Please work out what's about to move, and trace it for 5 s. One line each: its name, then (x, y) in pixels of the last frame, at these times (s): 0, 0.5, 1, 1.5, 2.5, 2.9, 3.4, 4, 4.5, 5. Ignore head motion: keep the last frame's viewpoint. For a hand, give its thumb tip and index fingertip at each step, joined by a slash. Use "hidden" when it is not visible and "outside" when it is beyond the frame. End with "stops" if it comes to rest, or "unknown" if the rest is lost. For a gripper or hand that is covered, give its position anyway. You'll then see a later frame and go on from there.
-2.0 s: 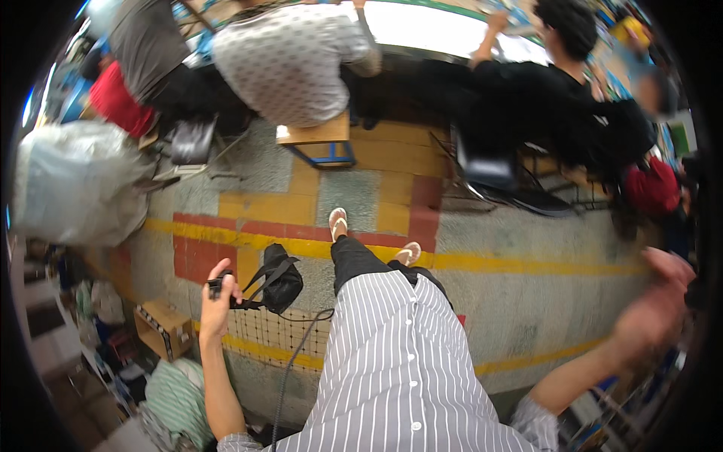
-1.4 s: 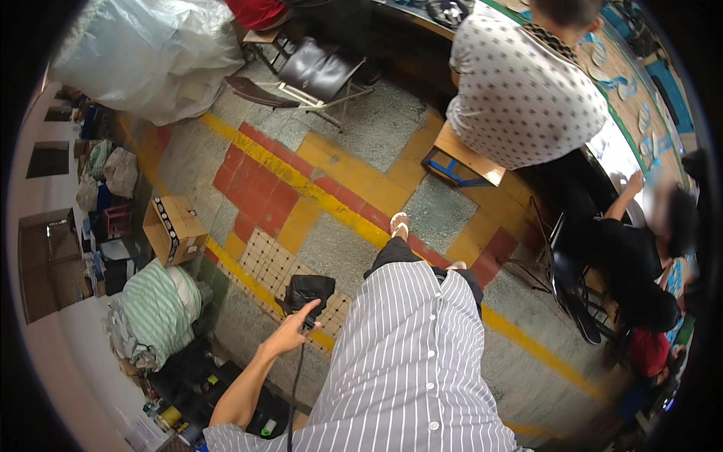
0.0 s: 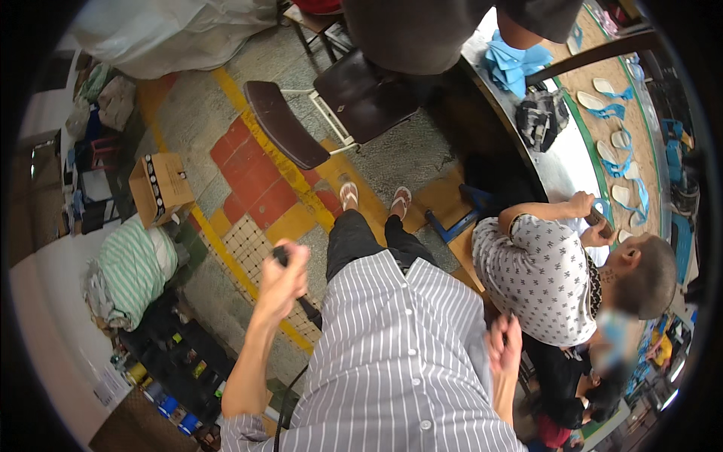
brown folding chair: (333, 111) (333, 111) (333, 111) (333, 111) (333, 111) (333, 111) (332, 111) (296, 117) (240, 115) (243, 115)
black waist bag: (296, 288) (365, 235) (326, 193) (327, 182) hidden hidden hidden hidden hidden hidden
left hand: (303, 246)/(298, 255) (350, 234)/(362, 222) (309, 188)/(330, 172) (304, 179)/(321, 168) (327, 142)/(334, 130) (283, 140)/(283, 147) (259, 123)/(251, 134) (249, 126)/(251, 125) (192, 135)/(197, 133) (157, 310)/(163, 310)
right hand: (517, 318)/(503, 329) (381, 237)/(375, 260) (340, 194)/(338, 217) (338, 182)/(338, 204) (354, 182)/(348, 199) (377, 188)/(376, 195) (366, 188)/(369, 194) (315, 261)/(321, 265) (311, 261)/(319, 262) (318, 270)/(326, 264)

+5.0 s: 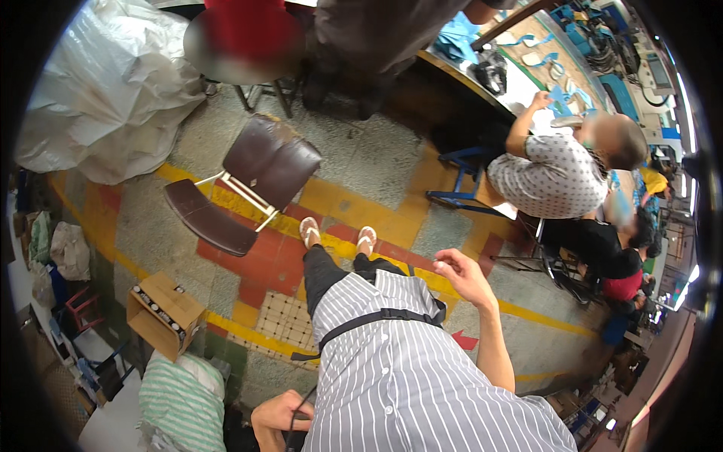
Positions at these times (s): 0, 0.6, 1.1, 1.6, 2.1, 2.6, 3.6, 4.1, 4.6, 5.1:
brown folding chair: (249, 186) (249, 186) (249, 186) (249, 186) (249, 186) (241, 175) (303, 241) (322, 210) (314, 147) (315, 124)
left hand: (312, 420)/(315, 416) (192, 417)/(153, 380) unknown
right hand: (440, 266)/(438, 259) (456, 250)/(452, 246) (461, 234)/(456, 230) (420, 243)/(418, 238) (362, 270)/(361, 263) (363, 281)/(372, 276) (450, 276)/(450, 271) (460, 198)/(460, 191) (461, 103)/(459, 99) (442, 61)/(440, 62)

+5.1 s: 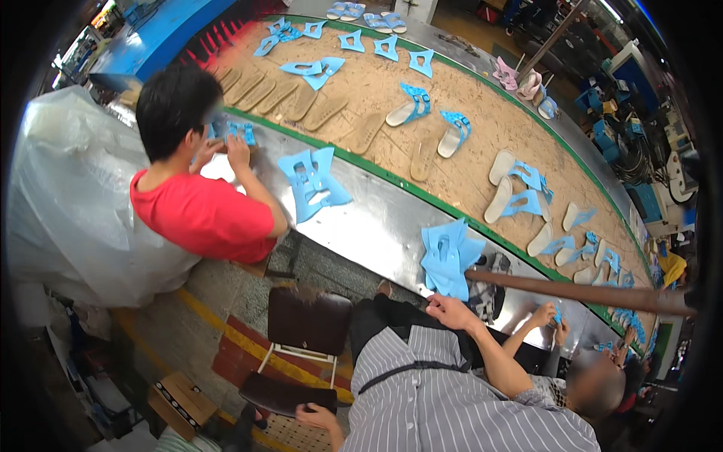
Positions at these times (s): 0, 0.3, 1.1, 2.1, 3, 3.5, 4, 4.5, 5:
black waist bag: hidden hidden (314, 270) (305, 221) (261, 197) (257, 208) (247, 168) stops
left hand: (310, 400)/(300, 403) (320, 354)/(320, 354) (260, 230)/(268, 242) (310, 228)/(312, 258) (263, 209)/(271, 213) (244, 234)/(250, 243) (244, 194)/(250, 204) (239, 194)/(246, 205) (231, 205)/(238, 218)
right hand: (429, 310)/(429, 300) (423, 304)/(423, 295) (359, 310)/(366, 305) (366, 290)/(365, 290) (366, 198)/(365, 201) (352, 266)/(355, 270) (361, 276)/(360, 289) (356, 255)/(359, 267) (351, 253)/(353, 266)

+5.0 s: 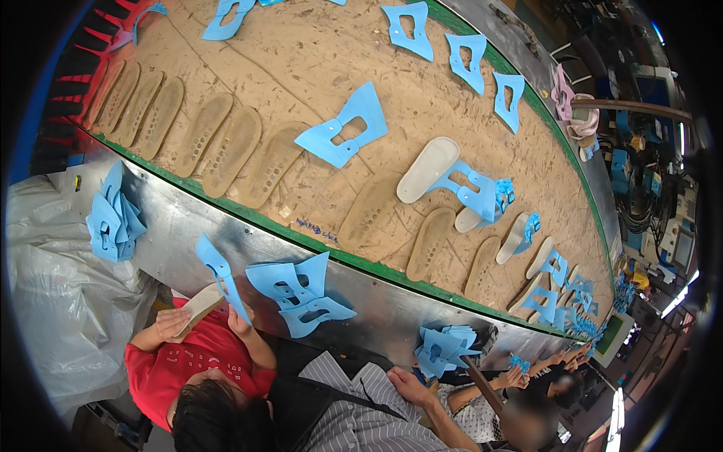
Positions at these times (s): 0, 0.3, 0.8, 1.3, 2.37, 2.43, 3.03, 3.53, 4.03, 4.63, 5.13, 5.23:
blue sandal upper: (508, 99) (508, 99) (508, 99) (508, 99) (498, 92) (498, 94) (584, 238) (580, 321) (537, 343) (511, 390) stops
tan sandal sole: (482, 268) (482, 268) (482, 268) (482, 268) (482, 268) (482, 268) (482, 268) (474, 261) (463, 440) outside outside outside
left hand: (267, 386)/(270, 378) (265, 394)/(268, 386) (259, 400)/(263, 391) (265, 382)/(269, 377) (261, 274)/(252, 269) (266, 270)/(257, 265) (414, 314)/(409, 309) (461, 283)/(448, 279) outside/(366, 440) outside outside outside
right hand: (389, 374)/(389, 379) (386, 374)/(386, 378) (382, 374)/(382, 377) (362, 369)/(364, 366) (495, 113)/(489, 113) (497, 112)/(491, 115) (574, 267)/(573, 258) (566, 352)/(566, 341) (525, 374)/(523, 354) (495, 411)/(497, 395) (502, 426)/(506, 407) (512, 434)/(515, 413)

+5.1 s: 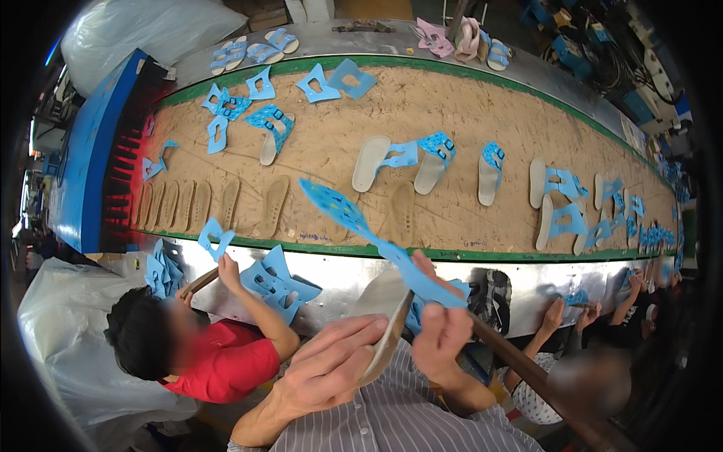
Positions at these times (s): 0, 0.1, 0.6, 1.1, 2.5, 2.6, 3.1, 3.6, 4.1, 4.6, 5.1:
blue sandal upper: (382, 243) (379, 242) (354, 239) (336, 229) (444, 192) (445, 197) (535, 218) stops
blue sandal upper: (351, 79) (351, 79) (351, 79) (351, 79) (351, 79) (351, 79) (351, 79) (360, 83) (406, 149) (314, 295) (276, 290)
tan sandal sole: (382, 325) (390, 339) (373, 331) (310, 279) (471, 209) (470, 214) (518, 221) stops
tan sandal sole: (400, 212) (400, 212) (400, 212) (400, 212) (400, 212) (400, 212) (400, 212) (409, 225) (264, 284) (255, 382) (258, 404)
left hand: (373, 360)/(368, 348) (375, 357)/(372, 345) (362, 342)/(360, 325) (301, 283)/(300, 267) (450, 209)/(456, 193) (461, 222)/(461, 201) (401, 250)/(402, 253) (412, 263)/(412, 263) (249, 317)/(240, 295) (247, 390)/(244, 384) (263, 406)/(243, 404)
right hand: (428, 301)/(428, 280) (439, 305)/(437, 282) (392, 312)/(390, 294) (339, 302)/(340, 274) (485, 216)/(508, 196) (490, 220)/(512, 203) (437, 145)/(447, 140) (379, 84)/(384, 88) (453, 234)/(447, 208) (369, 350)/(379, 320) (330, 348)/(340, 325)

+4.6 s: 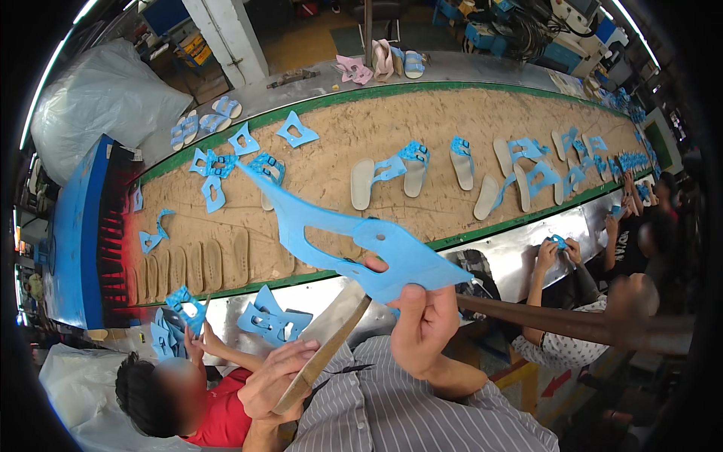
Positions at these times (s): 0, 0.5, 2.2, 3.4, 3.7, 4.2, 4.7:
blue sandal upper: (356, 243) (325, 262) (281, 208) (465, 196) stops
blue sandal upper: (296, 130) (296, 130) (296, 130) (296, 130) (306, 125) (338, 143) (354, 228)
tan sandal sole: (322, 348) (335, 360) (273, 259) (449, 205) stops
tan sandal sole: (351, 230) (351, 230) (351, 230) (351, 230) (334, 237) (290, 255) (287, 327)
left hand: (312, 376)/(307, 372) (334, 373)/(318, 370) (222, 280)/(247, 250) (368, 265)/(370, 267) (376, 258)/(377, 259) (265, 281)/(264, 273) (256, 351)/(257, 350)
right hand: (404, 287)/(403, 263) (373, 304)/(375, 283) (296, 305)/(316, 239) (357, 167)/(362, 169) (315, 135)/(317, 146) (384, 189)/(384, 186) (408, 293)/(407, 271)

